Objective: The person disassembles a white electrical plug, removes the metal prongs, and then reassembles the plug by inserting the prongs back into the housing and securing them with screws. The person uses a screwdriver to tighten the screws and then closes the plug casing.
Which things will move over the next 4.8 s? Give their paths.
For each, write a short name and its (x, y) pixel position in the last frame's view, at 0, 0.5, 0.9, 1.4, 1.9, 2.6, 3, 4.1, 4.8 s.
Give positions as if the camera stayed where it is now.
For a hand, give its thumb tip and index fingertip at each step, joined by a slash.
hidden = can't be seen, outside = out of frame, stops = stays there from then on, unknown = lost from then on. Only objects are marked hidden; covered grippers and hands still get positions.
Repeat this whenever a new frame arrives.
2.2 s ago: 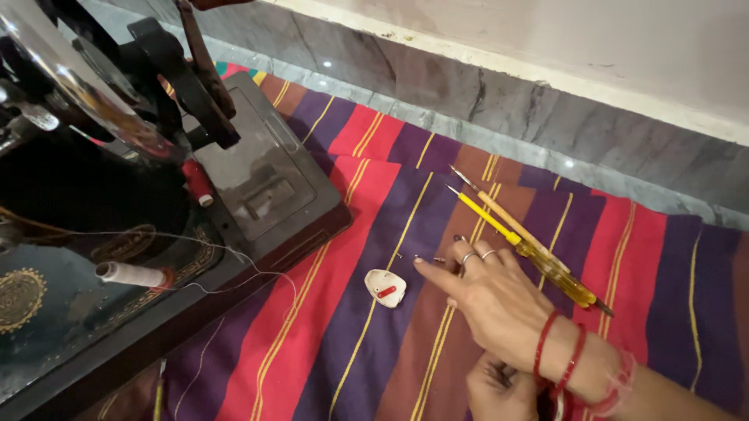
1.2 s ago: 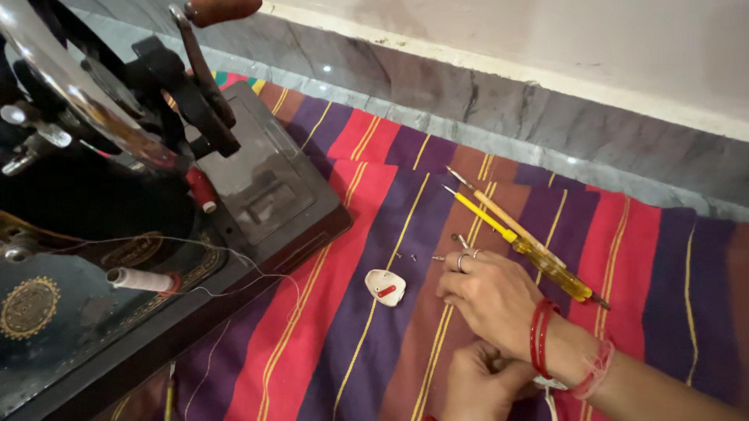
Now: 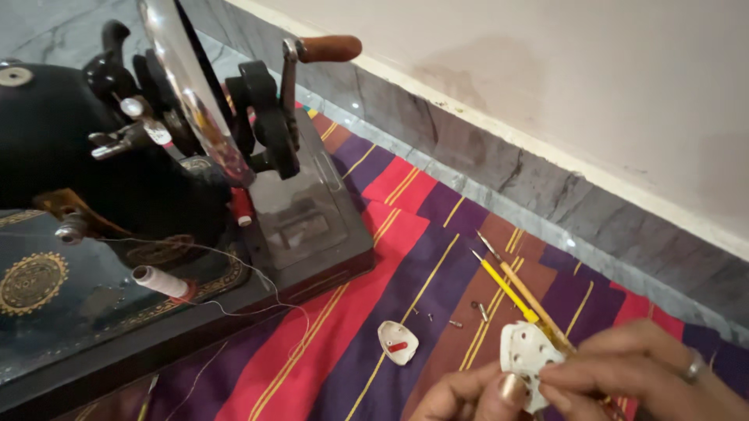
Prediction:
white plug body with cord: (529, 358) (540, 361) (531, 356) (528, 359) (513, 364) (465, 338) (463, 341) (530, 367) (529, 366)
metal plug prong: hidden hidden hidden hidden hidden hidden hidden (570, 385) (549, 381)
small dark washer: hidden hidden hidden (521, 377) (498, 370) (453, 344) (452, 346) (534, 381) (533, 381)
left hand: (507, 377)/(509, 371) (520, 375)/(511, 382) (510, 377)/(504, 381) (496, 371)/(501, 371) (487, 380)/(502, 372) (440, 366)/(450, 353) (442, 363)/(451, 356) (520, 391)/(515, 383) (523, 389)/(514, 383)
right hand: (547, 389)/(558, 374) (555, 404)/(568, 385) (548, 408)/(557, 385) (551, 406)/(548, 381) (551, 406)/(538, 338) (578, 357)/(577, 349) (530, 361)/(535, 348) (583, 390)/(598, 376) (567, 390)/(571, 373)

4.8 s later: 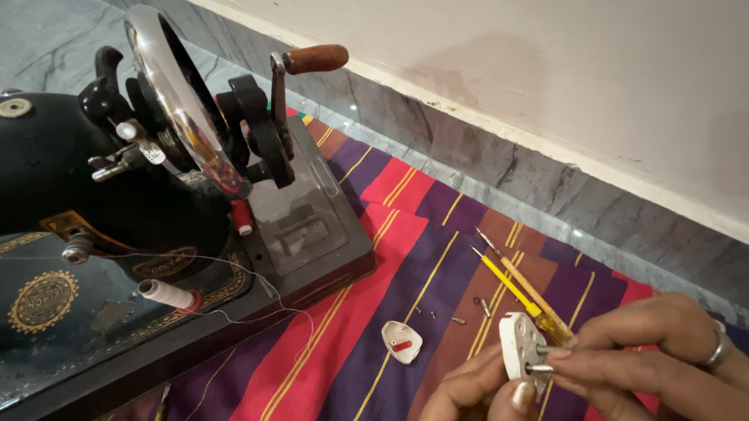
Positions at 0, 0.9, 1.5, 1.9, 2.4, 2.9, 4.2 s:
white plug body with cord: (523, 353) (512, 350) (501, 344) (505, 342) (510, 343) (511, 345) (495, 332)
metal plug prong: (540, 368) (537, 367) (522, 362) (524, 358) (531, 361) (532, 366) (510, 349)
left hand: (518, 377)/(510, 371) (514, 370)/(496, 374) (502, 369)/(491, 359) (504, 373)/(495, 356) (509, 371)/(500, 359) (513, 375)/(501, 359) (489, 362)/(478, 337)
right hand: (557, 375)/(559, 359) (546, 380)/(552, 354) (576, 356)/(570, 345) (544, 366)/(554, 345) (554, 369)/(574, 363) (544, 373)/(559, 360) (537, 366)/(539, 330)

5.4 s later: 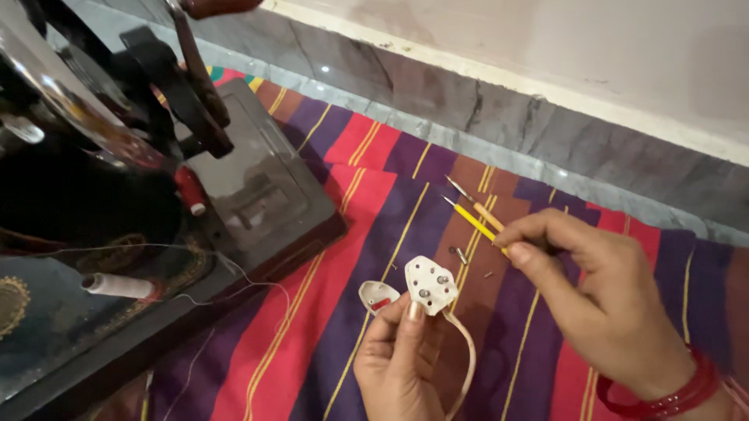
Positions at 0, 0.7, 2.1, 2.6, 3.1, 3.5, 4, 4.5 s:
white plug body with cord: (431, 285) (456, 297) (452, 292) (437, 294) (441, 278) (413, 325) (503, 342) (450, 322)
metal plug prong: (424, 294) (470, 303) (470, 298) (454, 300) (430, 284) (465, 318) (503, 356) (448, 331)
left hand: (414, 310)/(416, 298) (448, 318)/(443, 305) (459, 317)/(440, 302) (448, 318)/(424, 300) (419, 296)/(423, 261) (394, 334)/(397, 308) (486, 360)/(485, 318) (443, 336)/(432, 301)
right hand: (511, 256)/(504, 245) (489, 289)/(485, 278) (475, 300)/(474, 289) (463, 303)/(467, 294) (510, 277)/(489, 276) (502, 257)/(489, 259) (492, 256)/(479, 250) (475, 291)/(439, 280)

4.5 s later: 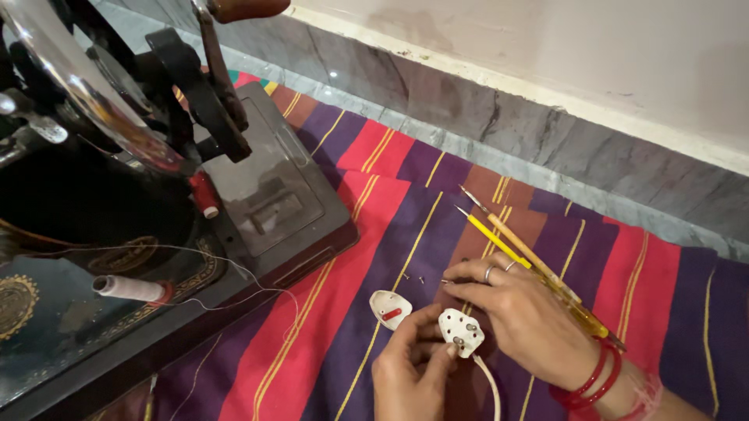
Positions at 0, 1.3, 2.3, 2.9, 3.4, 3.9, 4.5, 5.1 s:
white plug body with cord: (461, 332) (478, 332) (490, 343) (494, 341) (499, 339) (496, 337) (503, 340) (509, 347)
metal plug prong: (459, 341) (474, 343) (492, 352) (491, 352) (494, 356) (489, 354) (496, 358) (499, 363)
small metal screw: (447, 282) (488, 276) (505, 292) (503, 290) (492, 304) hidden hidden hidden
left hand: (453, 347)/(442, 310) (466, 351)/(456, 309) (480, 360)/(472, 316) (482, 358)/(476, 315) (485, 361)/(472, 313) (479, 360)/(469, 311) (484, 359)/(472, 312) (487, 360)/(482, 321)
right hand: (489, 302)/(452, 289) (500, 272)/(486, 261) (523, 279)/(517, 265) (504, 289)/(513, 282) (503, 295)/(490, 290) (495, 305)/(480, 306) (499, 311)/(484, 310) (498, 317)/(496, 322)

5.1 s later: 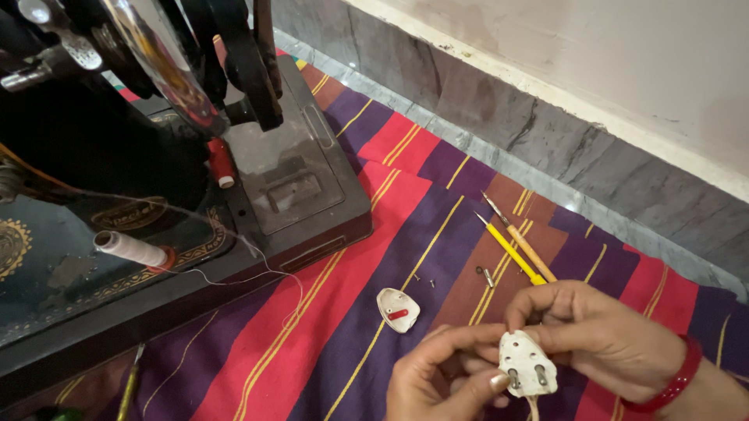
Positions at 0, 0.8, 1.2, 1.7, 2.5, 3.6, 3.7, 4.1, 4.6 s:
white plug body with cord: (527, 364) (526, 360) (523, 361) (524, 360) (530, 363) (483, 344) (470, 339) (478, 343) (484, 346)
metal plug prong: (515, 379) (516, 375) (513, 374) (514, 374) (515, 378) (467, 358) hidden hidden hidden
left hand: (502, 374)/(500, 333) (502, 374)/(499, 332) (499, 373)/(497, 331) (500, 372)/(497, 329) (504, 374)/(501, 336) (475, 359)/(471, 315) (462, 350)/(466, 309) (460, 352)/(477, 315) (472, 362)/(481, 320)
right hand: (520, 331)/(515, 336) (520, 326)/(512, 333) (524, 325)/(514, 330) (521, 325)/(512, 330) (532, 332)/(516, 313) (513, 329)/(503, 307) (516, 327)/(507, 302) (512, 330)/(500, 315) (505, 332)/(497, 317)

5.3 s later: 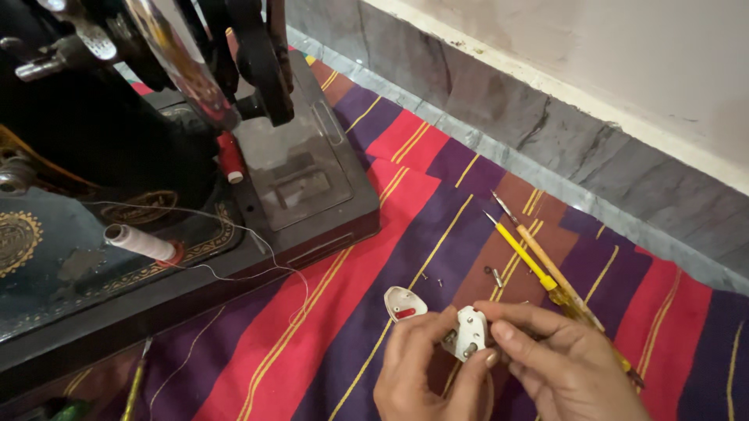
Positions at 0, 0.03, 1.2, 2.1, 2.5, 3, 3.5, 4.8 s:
white plug body with cord: (468, 333) (469, 334) (491, 353) (492, 370) (491, 369) (489, 363) (489, 360) (485, 355)
metal plug prong: (469, 350) (471, 350) (489, 359) (486, 383) (482, 384) hidden hidden hidden
left hand: (484, 351)/(453, 316) (484, 353)/(454, 317) (464, 338)/(474, 322) (475, 358)/(476, 348) (472, 355)/(473, 342) (471, 350)/(470, 336) (473, 347)/(471, 332) (470, 336)/(471, 331)
right hand: (505, 331)/(481, 315) (505, 331)/(482, 315) (509, 328)/(499, 306) (492, 347)/(488, 324) (493, 347)/(487, 320) (492, 346)/(487, 297) (495, 344)/(490, 294) (489, 287)/(488, 283)

